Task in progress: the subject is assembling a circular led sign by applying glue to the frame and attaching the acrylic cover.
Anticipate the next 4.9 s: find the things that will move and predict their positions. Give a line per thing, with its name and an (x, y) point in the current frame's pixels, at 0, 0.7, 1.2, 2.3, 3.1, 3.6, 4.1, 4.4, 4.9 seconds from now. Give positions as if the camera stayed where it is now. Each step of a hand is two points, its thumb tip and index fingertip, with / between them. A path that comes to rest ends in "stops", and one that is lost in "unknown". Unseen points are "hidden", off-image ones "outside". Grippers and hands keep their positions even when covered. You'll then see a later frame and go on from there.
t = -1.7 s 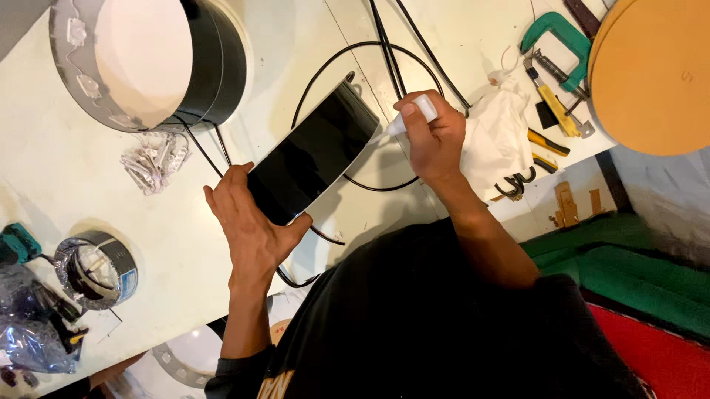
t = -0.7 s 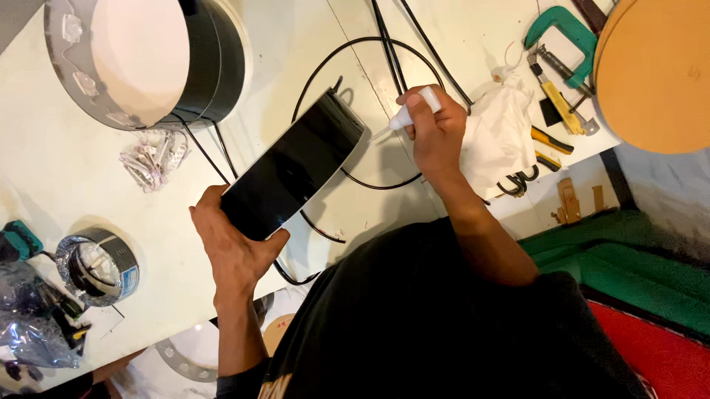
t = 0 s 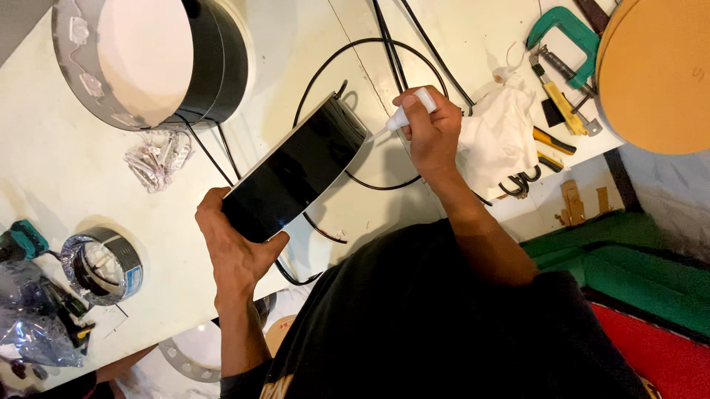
round black LED sign with paper-covered acrylic face: (295, 167) (290, 179) (285, 183) (286, 184) (284, 188) (270, 191) (272, 192) (270, 196) (273, 210)
small white glue bottle: (408, 111) (419, 114) (410, 121) (406, 121) (484, 45) (477, 49) (460, 54) stops
left hand: (276, 240)/(226, 190) (271, 251)/(219, 207) (266, 255)/(215, 215) (267, 253)/(214, 213) (273, 254)/(225, 214) (278, 251)/(228, 213) (278, 251)/(230, 215) (279, 254)/(228, 217) (290, 263)/(242, 230)
right hand: (409, 95)/(397, 104) (420, 99)/(408, 107) (407, 109)/(398, 115) (400, 125)/(413, 116) (471, 48)/(481, 34) (471, 52)/(479, 40) (469, 72)/(497, 26) (404, 102)/(409, 80) (380, 102)/(389, 96)

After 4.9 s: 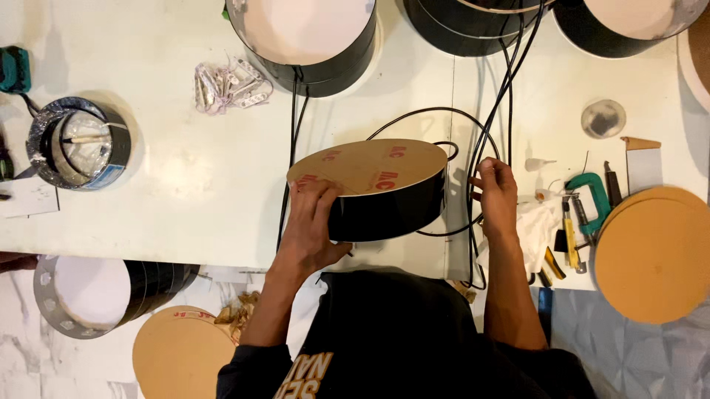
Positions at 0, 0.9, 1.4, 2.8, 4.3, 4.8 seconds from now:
round black LED sign with paper-covered acrylic face: (369, 188) (356, 193) (352, 195) (463, 30) outside outside
left hand: (344, 241)/(342, 188) (325, 242)/(319, 197) (319, 242)/(320, 201) (356, 22)/(372, 7) outside (252, 61)/(218, 47)
right hand: (488, 160)/(487, 160) (462, 176)/(459, 181) (447, 143)/(450, 145) (570, 67)/(535, 72) outside (513, 30)/(515, 30)

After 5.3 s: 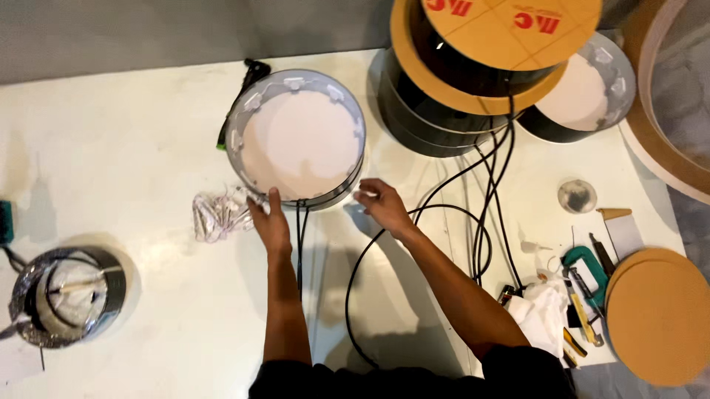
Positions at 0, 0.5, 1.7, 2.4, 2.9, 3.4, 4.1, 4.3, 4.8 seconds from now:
open round black LED sign housing: (296, 136) (297, 137) (379, 205) (449, 315) (470, 334) (386, 282) (414, 305) (416, 304) (438, 320)
white wiping cloth: (539, 317) (539, 317) (539, 317) (539, 317) (539, 317) (539, 317) (591, 342) (612, 352) (513, 302)
left hand: (273, 189)/(249, 200) (273, 182)/(256, 179) (317, 259)/(295, 230) outside/(417, 371) outside/(428, 364) (350, 344)/(318, 309) (381, 347)/(350, 303) (382, 347)/(354, 301) (403, 351)/(379, 299)
right hand: (355, 195)/(362, 181) (334, 156)/(361, 154) (428, 264)/(436, 237) (569, 328)/(526, 296) (610, 373)/(552, 338) (593, 368)/(600, 354) (592, 362)/(598, 347) (618, 380)/(637, 366) (493, 323)/(492, 308)

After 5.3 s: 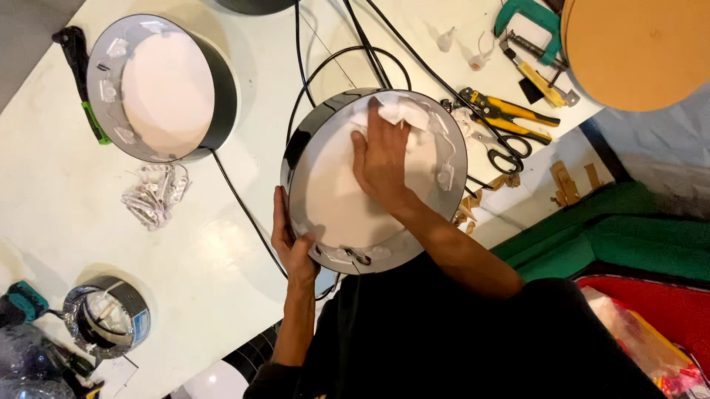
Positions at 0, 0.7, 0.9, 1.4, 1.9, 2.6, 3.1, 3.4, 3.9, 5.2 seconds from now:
open round black LED sign housing: (374, 182) (379, 186) (370, 180) (381, 177) (385, 194) (379, 208) (394, 213) (391, 204) (394, 206) (403, 204)
white wiping cloth: (403, 114) (312, 194) (329, 148) (334, 118) (311, 203) (334, 145) (324, 194) (343, 224) (330, 189) (320, 209)
left hand: (314, 240)/(276, 190) (308, 232)/(278, 182) (295, 229)/(264, 173) (293, 215)/(268, 148) (299, 195)/(283, 145) (299, 167)/(305, 113) (331, 149)/(330, 116) (330, 130)/(335, 111) (334, 127)/(337, 114) (345, 126)/(348, 107)
right hand: (358, 132)/(371, 102) (309, 228)/(316, 225) (365, 181)/(345, 149) (306, 152)/(309, 143) (318, 235)/(309, 232) (307, 189)/(313, 162) (329, 241)/(310, 230) (361, 264)/(345, 258) (328, 242)/(329, 225) (332, 226)/(318, 219)

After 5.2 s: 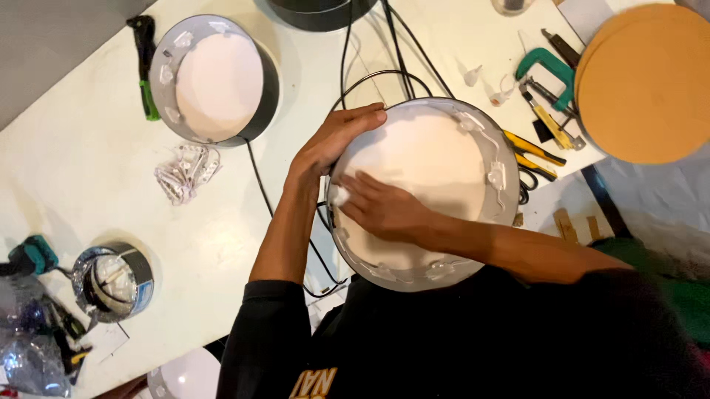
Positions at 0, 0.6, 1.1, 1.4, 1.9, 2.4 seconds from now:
white wiping cloth: (345, 193) (356, 220) (359, 173) (385, 221) (359, 167) (398, 117)
right hand: (353, 210)/(341, 202) (367, 243)/(353, 236) (370, 188)/(357, 182) (386, 253)/(367, 255) (366, 179)/(349, 171) (382, 139)/(374, 131)

